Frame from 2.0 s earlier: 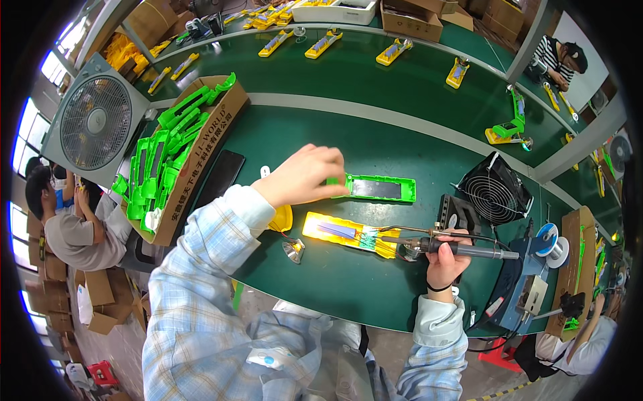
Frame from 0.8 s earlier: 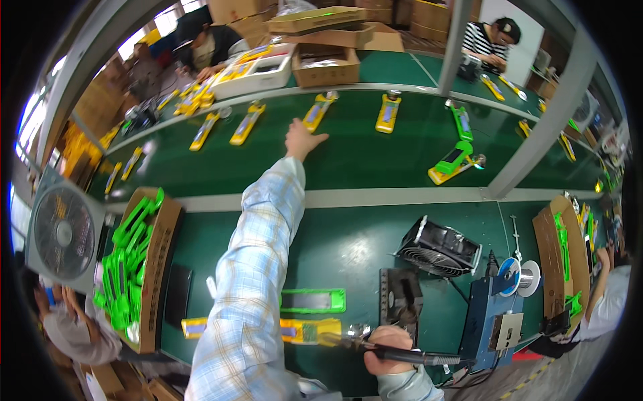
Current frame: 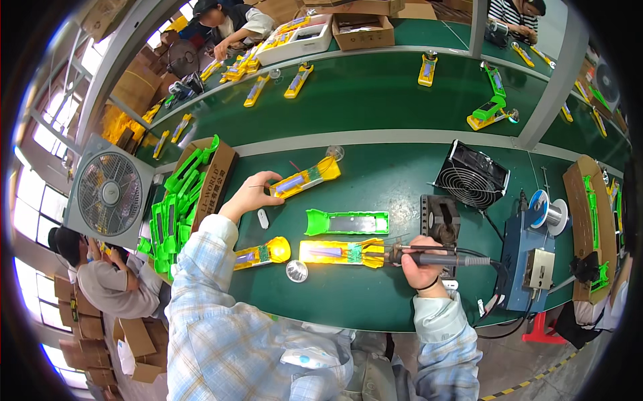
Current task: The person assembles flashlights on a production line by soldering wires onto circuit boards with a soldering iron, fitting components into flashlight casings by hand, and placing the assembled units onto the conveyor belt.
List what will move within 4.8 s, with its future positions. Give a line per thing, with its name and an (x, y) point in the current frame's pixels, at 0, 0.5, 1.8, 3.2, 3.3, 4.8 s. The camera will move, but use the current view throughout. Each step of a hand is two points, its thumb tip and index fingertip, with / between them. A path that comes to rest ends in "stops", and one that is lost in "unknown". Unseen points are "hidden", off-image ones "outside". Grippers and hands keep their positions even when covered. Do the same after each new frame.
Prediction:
soldering iron with solder feeder: (427, 258) (434, 258) (433, 256) (452, 256) (450, 260) (427, 216)
green flashlight casing half: (348, 223) (348, 223) (353, 210) (343, 224) stops
yellow flashlight body with battery: (305, 179) (289, 195) stops
left hand: (281, 205)/(279, 178) (333, 244)/(332, 220) (351, 226)/(346, 198) (366, 247)/(363, 245) (366, 246)/(364, 243) (354, 243)/(353, 237)
right hand: (401, 257)/(407, 251) (415, 255)/(422, 249) (417, 256)/(424, 248) (449, 248)/(454, 244) (444, 250)/(450, 246) (439, 219)/(443, 213)

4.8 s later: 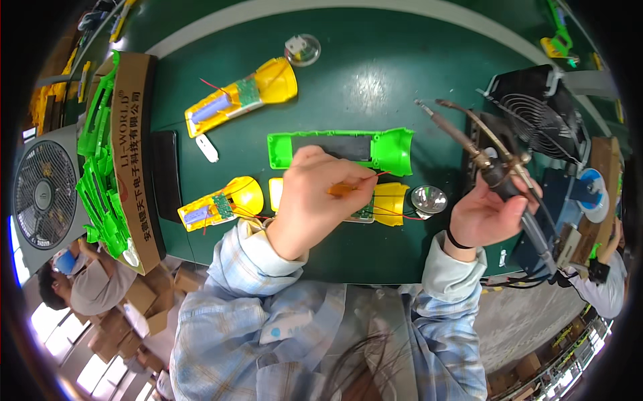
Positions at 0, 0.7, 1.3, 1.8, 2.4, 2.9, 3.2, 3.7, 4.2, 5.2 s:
soldering iron with solder feeder: (497, 178) (486, 176) (480, 204) (455, 204) (450, 203) (447, 199) (453, 201) (446, 203) (445, 203) (464, 206)
green flashlight casing half: (342, 149) (339, 160) (347, 178) (360, 182) (370, 185) stops
left hand: (365, 185)/(365, 178) (347, 179)/(347, 169) (355, 199)/(358, 191) (346, 196)/(352, 196) (350, 198)/(352, 198) stops
right hand: (524, 205)/(514, 175) (528, 207)/(507, 168) (504, 229)/(506, 211) (471, 212)/(469, 188) (460, 207)/(460, 185) (459, 200)/(459, 180) (466, 204)/(465, 185) (459, 204)/(458, 185) (454, 208)/(459, 188) (479, 217)/(478, 194)

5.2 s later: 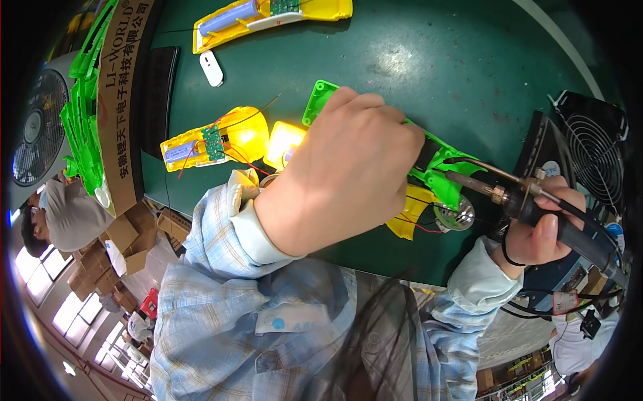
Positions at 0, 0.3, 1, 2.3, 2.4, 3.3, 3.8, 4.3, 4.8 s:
soldering iron with solder feeder: (525, 208) (532, 206) (545, 198) (528, 203) (525, 206) (490, 203) (471, 194) (465, 184) (457, 183)
green flashlight casing half: (422, 145) (424, 139) (397, 155) stops
left hand: (390, 156)/(393, 155) (408, 160)/(406, 153) (388, 192)/(384, 159) (362, 184)/(363, 174) (355, 181)/(357, 174) (338, 154)/(337, 140) (322, 142)/(327, 142) (318, 143)/(324, 148) (317, 145)/(323, 150)
right hand: (544, 226)/(540, 199) (551, 222)/(542, 194) (556, 199)/(549, 181) (542, 216)/(537, 189) (540, 215)/(534, 190) (501, 215)/(500, 185) (474, 206)/(483, 175) (467, 197)/(477, 168) (456, 194)/(468, 167)

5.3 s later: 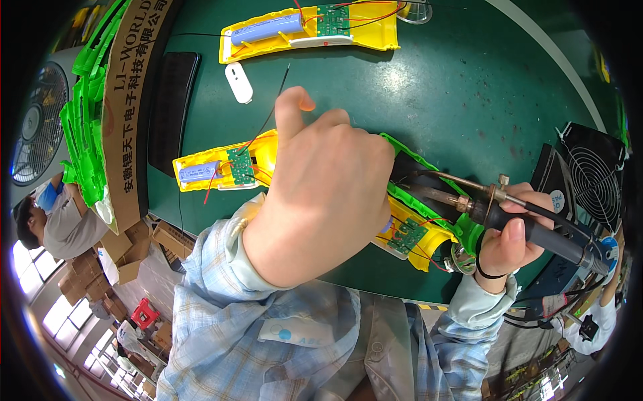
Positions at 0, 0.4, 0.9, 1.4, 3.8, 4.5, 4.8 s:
soldering iron with solder feeder: (497, 217) (495, 216) (492, 216) (488, 216) (484, 217) (485, 220) (488, 220)

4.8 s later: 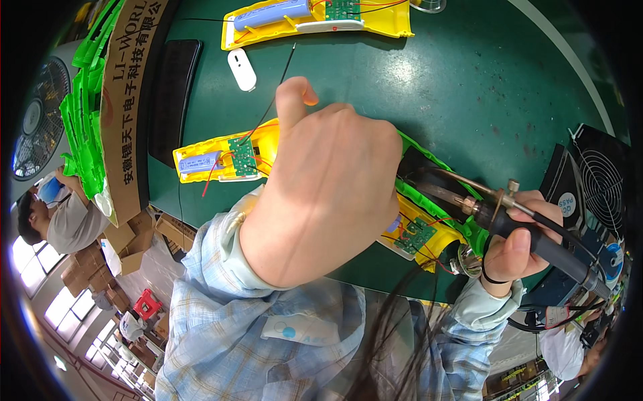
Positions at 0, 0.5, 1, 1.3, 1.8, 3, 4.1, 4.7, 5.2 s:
soldering iron with solder feeder: (501, 222) (499, 220) (513, 224) (508, 226) (555, 249) (565, 214) (532, 252) (528, 256) (513, 264)
green flashlight casing half: (434, 181) (434, 181) (434, 181) (434, 181) (456, 212) (415, 245) hidden hidden hidden
lit yellow flashlight body: (404, 230) (404, 230) (404, 230) (404, 230) (404, 230) (392, 255) (554, 13) stops
yellow flashlight body with battery: hidden hidden hidden hidden hidden hidden hidden outside (501, 64)
left hand: (364, 167)/(366, 172) (367, 165)/(368, 174) (368, 169)/(365, 175) (386, 176)/(370, 171) (443, 173)/(444, 146) (379, 245)/(421, 219) unknown
right hand: (506, 237)/(515, 206) (512, 234)/(513, 206) (532, 239)/(527, 213) (522, 242)/(521, 214) (539, 222)/(554, 214) (554, 191)/(558, 182) (521, 214)/(527, 219) (514, 224)/(527, 227) (500, 225)/(518, 228)

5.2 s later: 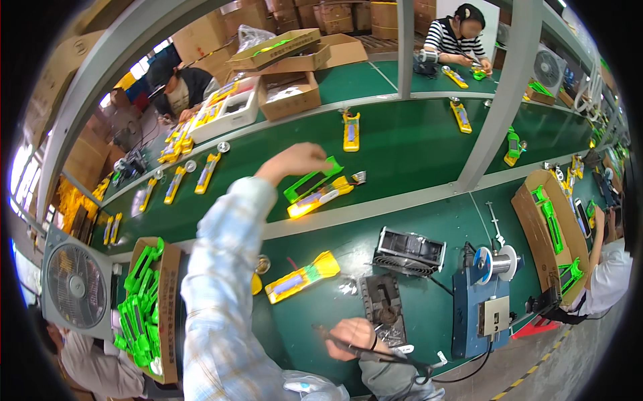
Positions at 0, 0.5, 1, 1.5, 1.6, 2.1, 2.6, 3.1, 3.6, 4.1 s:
soldering iron with solder feeder: (360, 350) (357, 342) (370, 313) (426, 388) (425, 395) outside outside (405, 400) (399, 396) (393, 391)
yellow flashlight body with battery: (351, 131) (351, 127) (270, 296) (321, 353) (322, 350) (291, 381) (291, 381) (318, 366) (319, 365) (323, 376)
left hand: (329, 174)/(324, 159) (358, 141)/(346, 137) (256, 351)/(239, 320) (305, 383)/(297, 367) (305, 377)/(298, 361) unknown
right hand: (331, 339)/(335, 335) (333, 331)/(339, 326) (349, 315)/(352, 311) (423, 387)/(420, 377) (426, 398)/(422, 387) outside/(426, 396) outside/(418, 398) outside/(408, 394) (411, 399)/(402, 389) (398, 393)/(401, 384)

